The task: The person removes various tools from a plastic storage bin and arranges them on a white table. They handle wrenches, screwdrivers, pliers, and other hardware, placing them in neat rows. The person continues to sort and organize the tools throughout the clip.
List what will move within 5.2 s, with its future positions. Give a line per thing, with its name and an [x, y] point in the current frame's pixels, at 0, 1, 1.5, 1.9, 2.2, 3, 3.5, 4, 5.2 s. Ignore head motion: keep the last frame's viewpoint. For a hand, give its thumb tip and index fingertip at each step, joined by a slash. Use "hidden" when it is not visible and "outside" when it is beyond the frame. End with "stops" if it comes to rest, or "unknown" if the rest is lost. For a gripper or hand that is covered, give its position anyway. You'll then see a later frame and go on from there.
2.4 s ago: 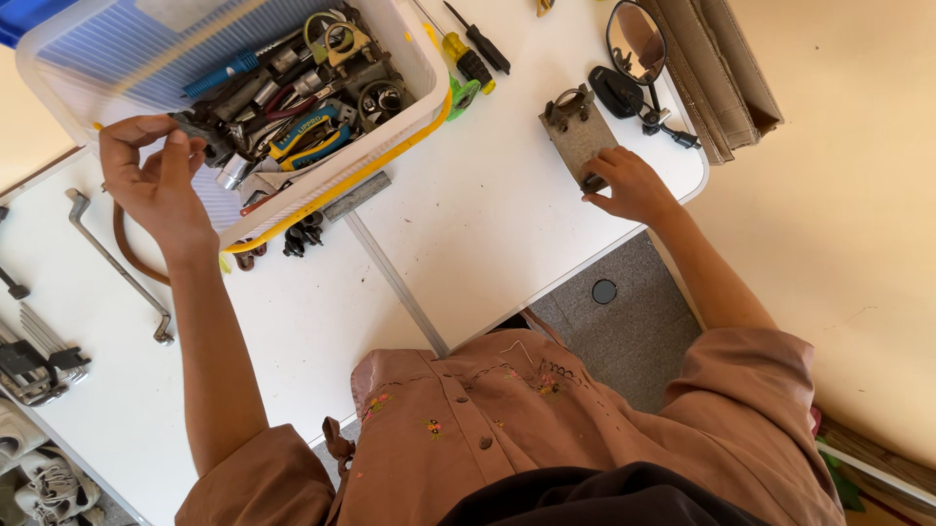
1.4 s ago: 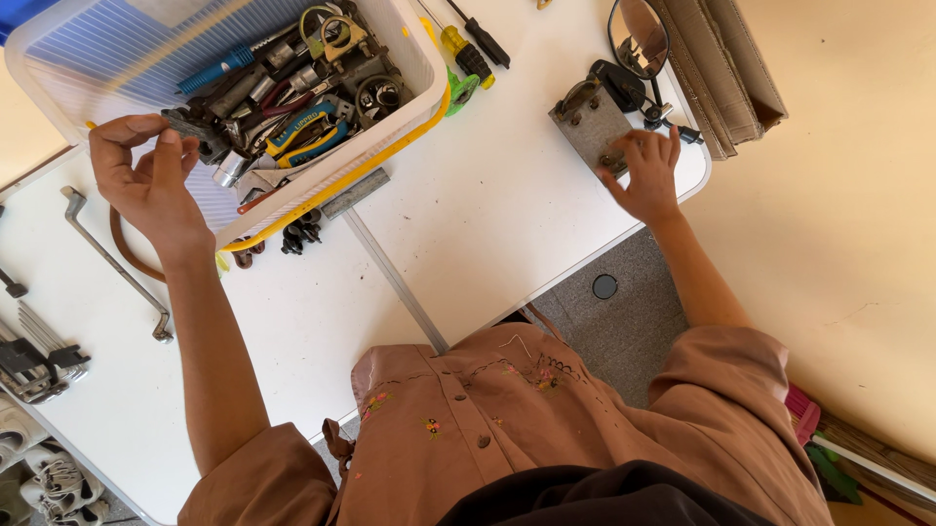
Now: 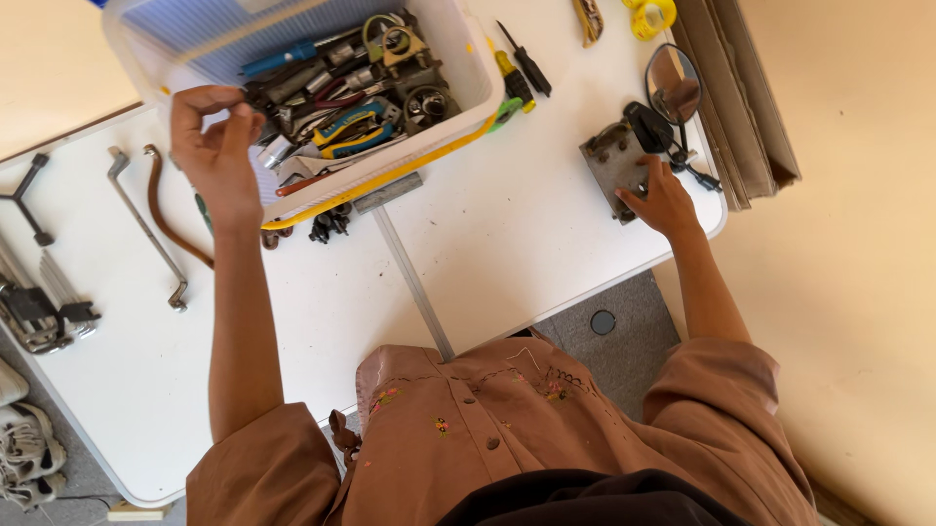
grey metal mounting plate: [616, 171] hidden hidden hidden hidden hidden hidden [592, 200] [592, 200]
small brass U-bolt clamp: [401, 47] [404, 53] [406, 55] [319, 80] [302, 75] [287, 73] [282, 65] [307, 40] [488, 249]
large brass U-bolt clamp: [382, 34] [382, 34] [382, 34] hidden hidden hidden [381, 59] [403, 28] [597, 162]
left hand: [243, 107]/[229, 99] [238, 98]/[226, 84] [244, 95]/[235, 80] [315, 93]/[278, 57] [301, 80]/[280, 71] [278, 71]/[262, 66] [276, 63]/[257, 59] [284, 29]/[276, 27] [478, 253]/[474, 248]
right hand: [619, 195]/[644, 162] [383, 49]/[370, 46] [401, 62]/[393, 44] [321, 77]/[320, 65] [286, 42]/[288, 42] [391, 53]/[363, 40] [396, 40]/[384, 32] [424, 15]/outside [598, 157]/[586, 151]

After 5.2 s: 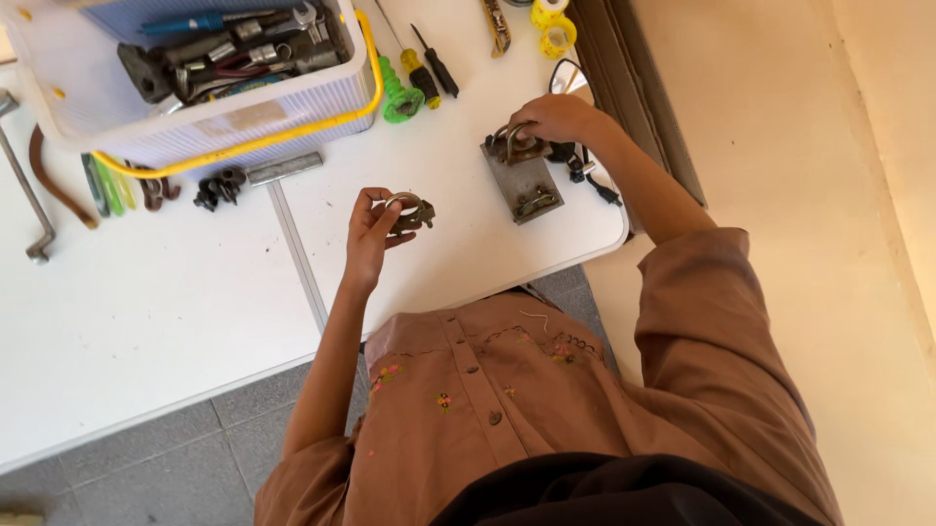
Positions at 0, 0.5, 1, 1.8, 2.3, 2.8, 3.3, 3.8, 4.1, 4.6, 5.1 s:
grey metal mounting plate: [524, 180] [524, 180] [524, 180] [524, 180] [524, 180] [493, 182] [495, 182] stops
small brass U-bolt clamp: [409, 212] [444, 218] [469, 180] [491, 184] stops
large brass U-bolt clamp: [519, 143] [507, 152] [501, 153] [494, 146] stops
left hand: [394, 207]/[391, 203] [423, 205]/[420, 201] [462, 162]/[457, 163] [490, 189]/[471, 171] [484, 185]/[470, 161] [467, 169]/[461, 164] [469, 165]/[464, 162] [469, 166]/[465, 162] [473, 170]/[465, 165] [479, 190]/[464, 164] [476, 200]/[467, 168]
right hand: [520, 139]/[511, 134] [507, 140]/[498, 135] [502, 154]/[492, 134] [506, 175]/[515, 164] [508, 179]/[524, 151] [533, 204]/[540, 200] [543, 189]/[514, 208] [528, 197]/[517, 204] [531, 196]/[530, 199] [538, 189]/[539, 195] [539, 195]/[538, 198]

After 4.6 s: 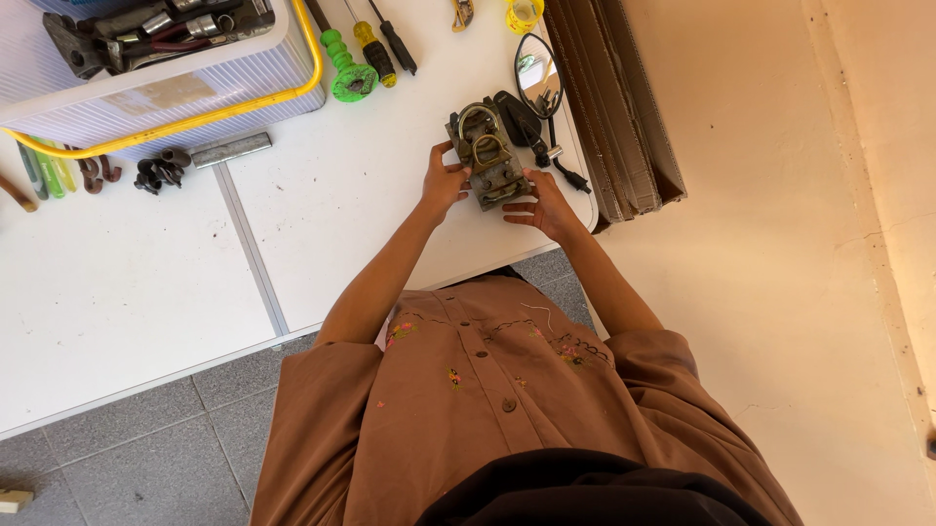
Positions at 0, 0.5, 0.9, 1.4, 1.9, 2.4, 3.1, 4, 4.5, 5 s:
grey metal mounting plate: [488, 161] [490, 162] [494, 162] [498, 163] [518, 144] stops
blue and yellow combination pliers: hidden hidden hidden hidden [240, 66] [240, 66] [240, 66] outside outside outside
left hand: [468, 171]/[451, 144] [464, 181]/[454, 147] [469, 181]/[458, 148] [473, 182]/[464, 154] [403, 194]/[397, 166] outside outside outside outside outside
right hand: [527, 169]/[529, 176] [528, 175]/[527, 179] [533, 173]/[530, 179] [539, 174]/[533, 182] [565, 151]/[576, 143] [299, 16]/[298, 4] [303, 85]/[280, 52] outside outside [219, 35]/[227, 39]

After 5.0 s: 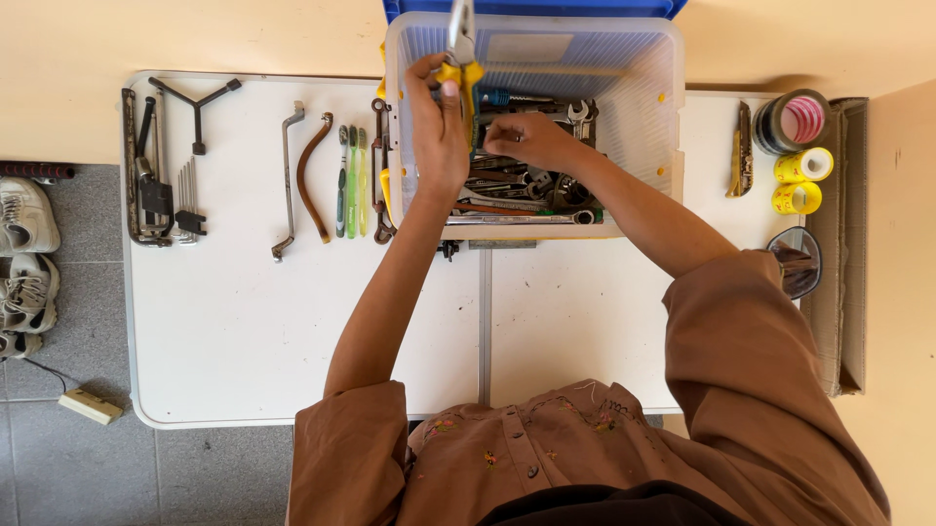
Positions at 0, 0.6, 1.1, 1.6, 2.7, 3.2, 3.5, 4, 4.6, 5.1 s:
blue and yellow combination pliers: [461, 73] [425, 67] [427, 72] [459, 64] [563, 246] [580, 334] [567, 327] [588, 311] [612, 321] [621, 321]
dark red needle-nose pliers: [493, 145] [493, 145] [494, 138] [680, 217] [628, 335] [617, 340] [607, 332] [616, 362] [619, 363] [630, 364]
left hand: [445, 79]/[440, 57] [410, 76]/[406, 52] [415, 74]/[411, 52] [435, 63]/[434, 43] [530, 232]/[537, 210] [560, 315]/[565, 304] [552, 311]/[554, 298] [577, 298]/[574, 288] [604, 310]/[595, 300] [611, 326]/[606, 294]
right hand: [490, 151]/[491, 150] [514, 157]/[516, 149] [513, 120]/[516, 112] [761, 226]/[740, 210] [625, 360]/[633, 360] [595, 368]/[627, 353] [601, 359]/[621, 339] [605, 385]/[625, 375] [604, 377]/[612, 371] [616, 373]/[623, 369]

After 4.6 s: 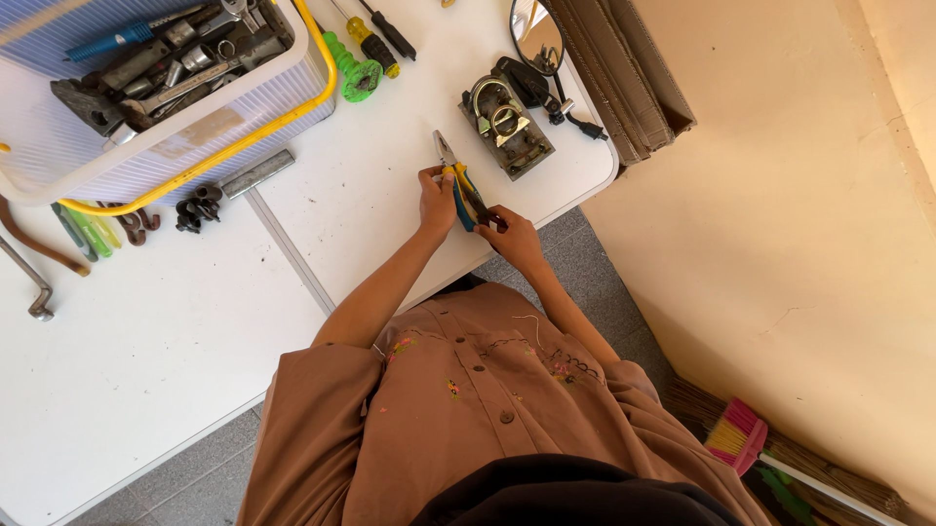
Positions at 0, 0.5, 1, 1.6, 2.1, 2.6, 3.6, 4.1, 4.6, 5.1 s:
blue and yellow combination pliers: [458, 178] [465, 173] [473, 162] stops
dark red needle-nose pliers: [483, 209] [490, 203] [493, 194] [499, 189] [491, 167] [476, 158] [470, 156] stops
left hand: [450, 175]/[441, 173] [468, 185]/[445, 160] [478, 192]/[453, 147] [479, 192]/[457, 146] [475, 175]/[473, 163] [481, 183]/[471, 173] [472, 181]/[462, 173] [475, 180]/[462, 172] [474, 198]/[456, 178] [475, 203]/[456, 177]
right hand: [477, 229]/[486, 221] [483, 218]/[492, 212] [488, 210]/[499, 199] [504, 201]/[506, 196] [500, 174]/[498, 166] [494, 172]/[488, 154] [487, 213]/[487, 179] [487, 217]/[490, 180] [505, 223]/[504, 210] [505, 214]/[506, 205]

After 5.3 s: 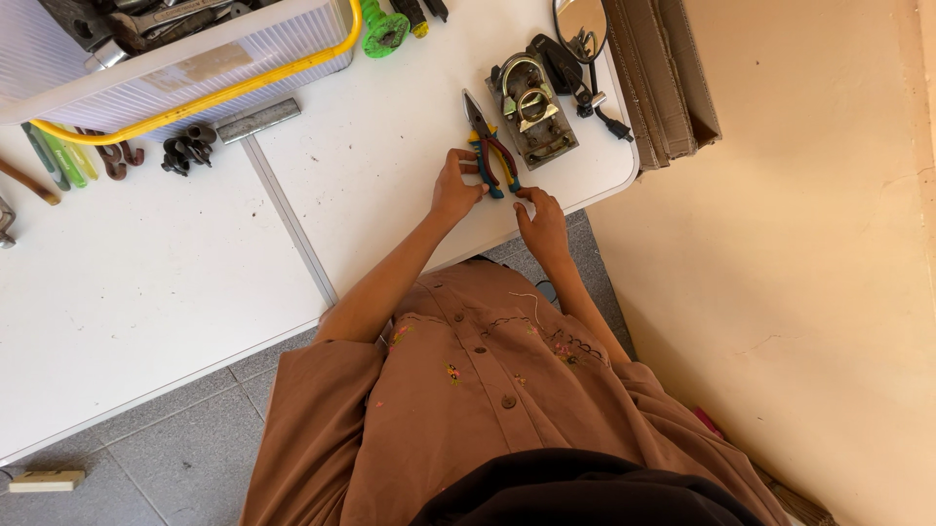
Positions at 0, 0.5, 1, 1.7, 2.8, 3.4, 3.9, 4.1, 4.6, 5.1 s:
left hand: [486, 188]/[472, 159] [488, 188]/[476, 160] [377, 137]/[369, 104] outside outside outside outside outside outside outside
right hand: [518, 204]/[520, 194] [517, 207]/[523, 197] [486, 169]/[486, 164] outside [317, 15]/outside outside outside [338, 14]/[345, 4] [363, 14]/[356, 6] outside

